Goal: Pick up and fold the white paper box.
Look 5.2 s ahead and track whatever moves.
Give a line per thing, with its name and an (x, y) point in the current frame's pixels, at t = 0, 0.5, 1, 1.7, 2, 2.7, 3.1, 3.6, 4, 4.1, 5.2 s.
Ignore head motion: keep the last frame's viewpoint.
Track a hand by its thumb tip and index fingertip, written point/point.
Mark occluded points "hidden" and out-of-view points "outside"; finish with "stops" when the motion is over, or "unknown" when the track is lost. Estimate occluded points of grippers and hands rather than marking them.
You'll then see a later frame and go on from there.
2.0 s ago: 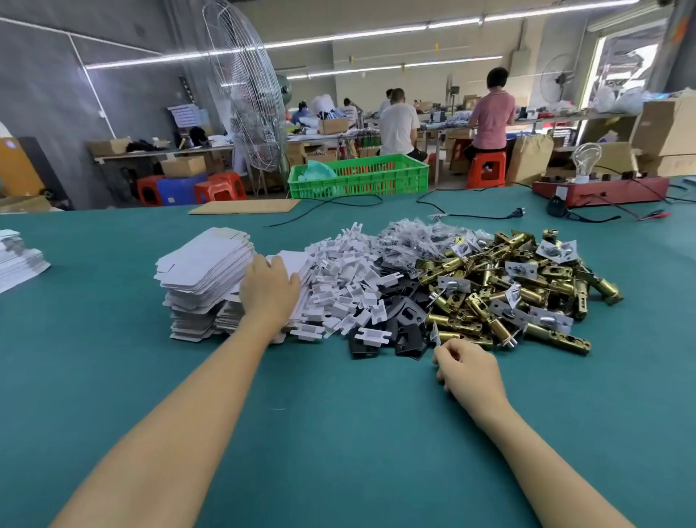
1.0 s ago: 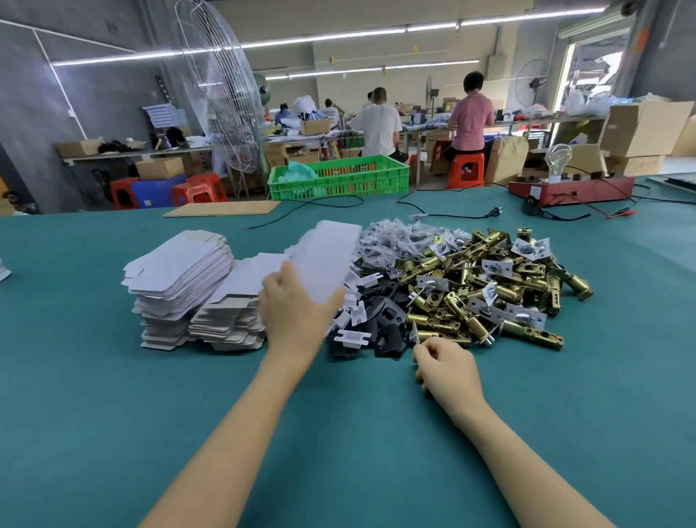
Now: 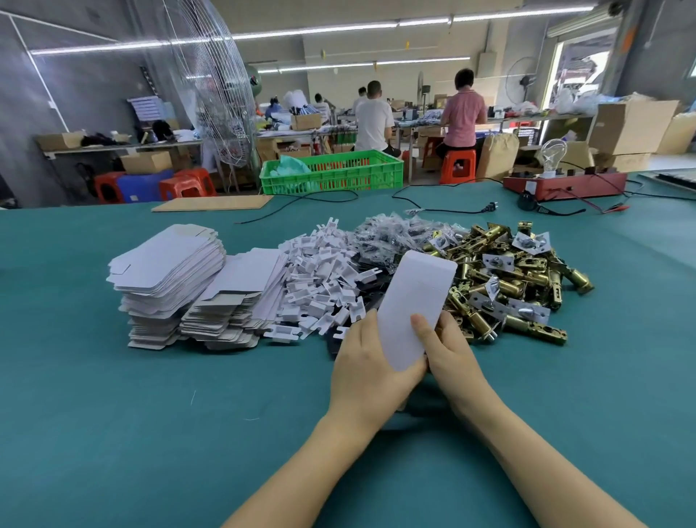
white paper box: (413, 307) (360, 305) (384, 320) (382, 322) (387, 326) (390, 331) (392, 336) (394, 346) (395, 349) (396, 349) (402, 367)
left hand: (425, 346)/(382, 307) (360, 305)/(376, 322) (380, 302)/(346, 297) (363, 295)/(352, 287) (354, 308)/(367, 291) (361, 303)/(376, 280) (365, 305)/(380, 289) (366, 306)/(382, 291) (369, 308)/(381, 291) (370, 308)/(383, 291) (387, 292)/(392, 294)
right hand: (412, 316)/(409, 308) (376, 357)/(385, 310) (412, 324)/(402, 322) (405, 315)/(436, 292) (394, 323)/(421, 287) (404, 319)/(421, 284) (406, 316)/(413, 295) (412, 314)/(424, 292) (427, 295)/(417, 299) stops

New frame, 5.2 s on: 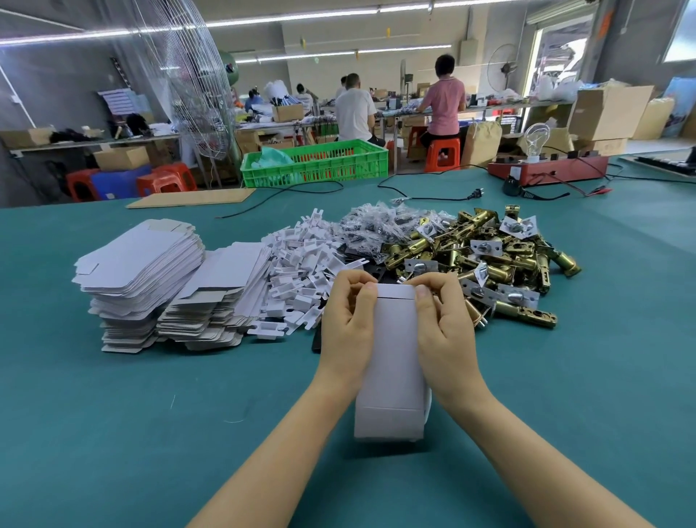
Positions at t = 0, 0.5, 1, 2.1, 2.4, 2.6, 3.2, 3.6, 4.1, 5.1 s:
white paper box: (391, 359) (392, 363) (382, 358) (391, 344) (391, 352) (395, 356) (392, 359) (391, 358) (392, 357) (391, 365)
left hand: (373, 282)/(379, 284) (369, 283)/(381, 285) (362, 284)/(370, 284) (366, 270)/(370, 271) (362, 286)/(371, 281) (371, 295)/(378, 292) (362, 289)/(370, 291) (356, 285)/(364, 288) (353, 280)/(363, 289) (365, 293)/(364, 296)
right hand: (418, 286)/(408, 288) (421, 287)/(409, 288) (412, 282)/(399, 282) (410, 269)/(406, 260) (417, 284)/(409, 267) (423, 286)/(411, 273) (405, 284)/(396, 286) (403, 276)/(394, 279) (402, 269)/(398, 284) (398, 286)/(401, 298)

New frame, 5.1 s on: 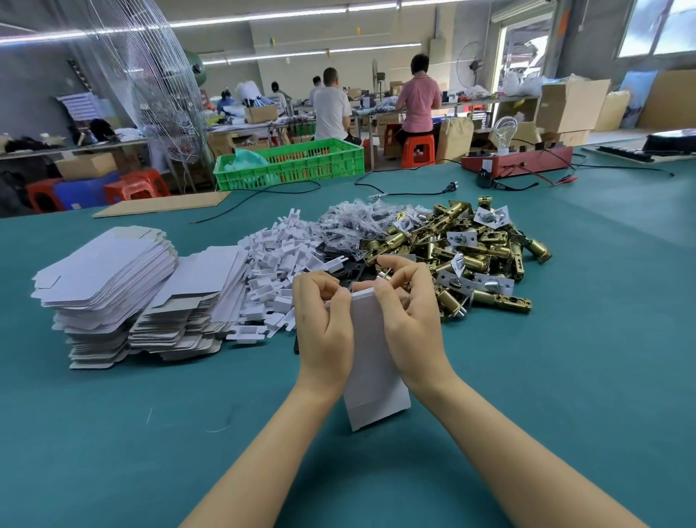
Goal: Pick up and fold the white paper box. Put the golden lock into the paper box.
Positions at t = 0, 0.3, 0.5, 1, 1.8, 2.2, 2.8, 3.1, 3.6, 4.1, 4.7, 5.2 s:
white paper box: (373, 359) (375, 359) (378, 353) (318, 320) (369, 302) (351, 302) (336, 298) (336, 303) (336, 302) (337, 302) (343, 303) (345, 306)
golden lock latch: (447, 300) (447, 300) (447, 300) (447, 300) (447, 300) (447, 300) (447, 300) (439, 291) (433, 284) (448, 252) (371, 204) (324, 247)
left hand: (343, 290)/(342, 293) (352, 285)/(355, 291) (359, 277)/(359, 290) (252, 300)/(269, 308) (375, 337)/(341, 291) (365, 332)/(315, 292) (369, 317)/(322, 293) (371, 321)/(316, 297) (372, 321)/(316, 298) (371, 322)/(316, 300) (374, 323)/(322, 294) (375, 323)/(323, 297)
right hand: (376, 280)/(379, 292) (388, 281)/(371, 291) (395, 272)/(381, 279) (309, 362)/(348, 292) (340, 319)/(395, 261) (330, 318)/(377, 269) (353, 300)/(350, 271) (406, 276)/(403, 265) (443, 298)/(448, 288) (451, 260)/(451, 253) (374, 236)/(383, 183) (343, 271)/(321, 227)

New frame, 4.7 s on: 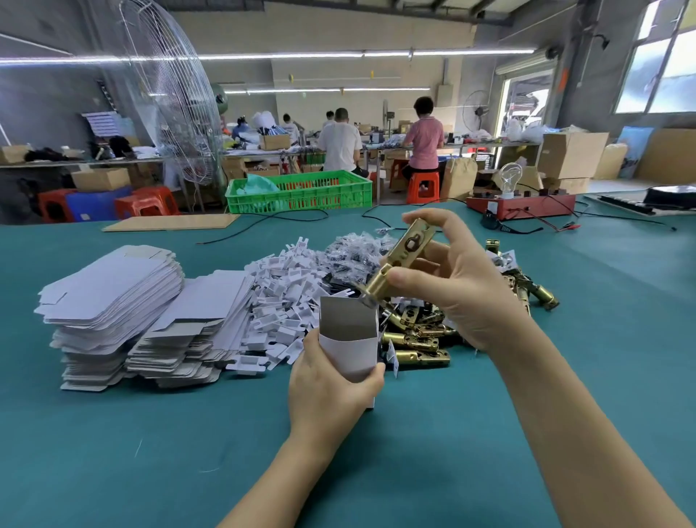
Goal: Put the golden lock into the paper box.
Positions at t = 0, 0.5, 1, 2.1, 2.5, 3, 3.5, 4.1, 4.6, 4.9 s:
golden lock latch: (399, 259) (352, 296) (362, 313) hidden hidden hidden hidden hidden hidden hidden
left hand: (379, 363)/(328, 329) (380, 363)/(329, 332) (384, 363)/(327, 327) (380, 367)/(324, 320) (377, 380)/(333, 337) (348, 399)/(330, 371) (341, 410)/(327, 385) (342, 407)/(331, 379) (352, 389)/(345, 368) (353, 367)/(347, 357)
right hand: (389, 279)/(400, 227) (353, 310)/(335, 265) (351, 324)/(348, 285) (363, 324)/(355, 318) (355, 351)/(344, 322) (371, 345)/(360, 322) (379, 346)/(365, 321) (380, 342)/(358, 325) (376, 328)/(351, 311) (359, 332)/(354, 306)

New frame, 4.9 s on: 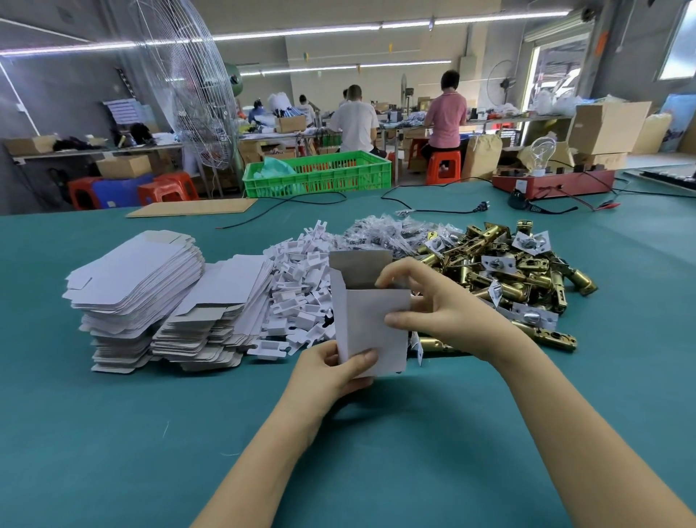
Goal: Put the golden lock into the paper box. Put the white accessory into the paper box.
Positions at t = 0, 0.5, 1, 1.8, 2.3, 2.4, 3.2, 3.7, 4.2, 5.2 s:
white paper box: (370, 318) (341, 301) (298, 301) (326, 311) (360, 306) (361, 315) (366, 340) (373, 344) (384, 340) (359, 317)
white plastic accessory: hidden hidden hidden hidden hidden hidden hidden (343, 306) (428, 278) (395, 292)
left hand: (377, 354)/(370, 344) (358, 342)/(360, 332) (330, 336)/(340, 321) (364, 357)/(357, 352) (372, 356)/(368, 348) (375, 363)/(372, 349) (368, 380)/(373, 353) (357, 382)/(362, 361) (367, 379)/(368, 364) (355, 347)/(345, 343)
right hand: (383, 319)/(378, 292) (370, 331)/(361, 340) (354, 337)/(369, 318) (370, 350)/(371, 333) (369, 354)/(368, 346) (367, 361)/(370, 351) (352, 308)/(336, 301) (343, 316)/(343, 314) (421, 268)/(419, 269) (382, 295)/(406, 265)

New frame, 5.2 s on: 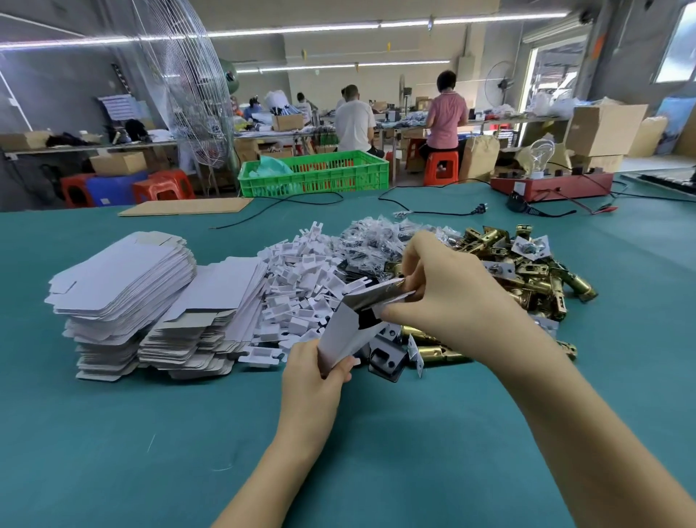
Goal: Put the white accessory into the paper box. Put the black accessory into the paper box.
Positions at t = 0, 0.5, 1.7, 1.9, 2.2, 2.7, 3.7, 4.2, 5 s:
white paper box: (355, 324) (345, 324) (324, 308) (327, 307) (326, 305) (333, 308) (353, 317) (346, 317) (362, 318)
black strike plate accessory: (386, 354) (386, 354) (388, 342) (404, 319) (424, 298) (428, 286) (369, 310) (354, 308) (363, 309)
left hand: (350, 356)/(340, 352) (343, 352)/(334, 349) (331, 341)/(322, 341) (334, 342)/(325, 341) (334, 343)/(326, 338) (336, 345)/(329, 339) (350, 348)/(344, 347) (347, 345)/(336, 345) (359, 355)/(352, 354)
right hand: (378, 305)/(404, 273) (360, 310)/(388, 272) (389, 339)/(392, 344) (407, 322)/(410, 319) (426, 296)/(426, 290) (427, 279)/(428, 275) (391, 304)/(382, 301) (373, 291)/(360, 292) (372, 293)/(360, 290)

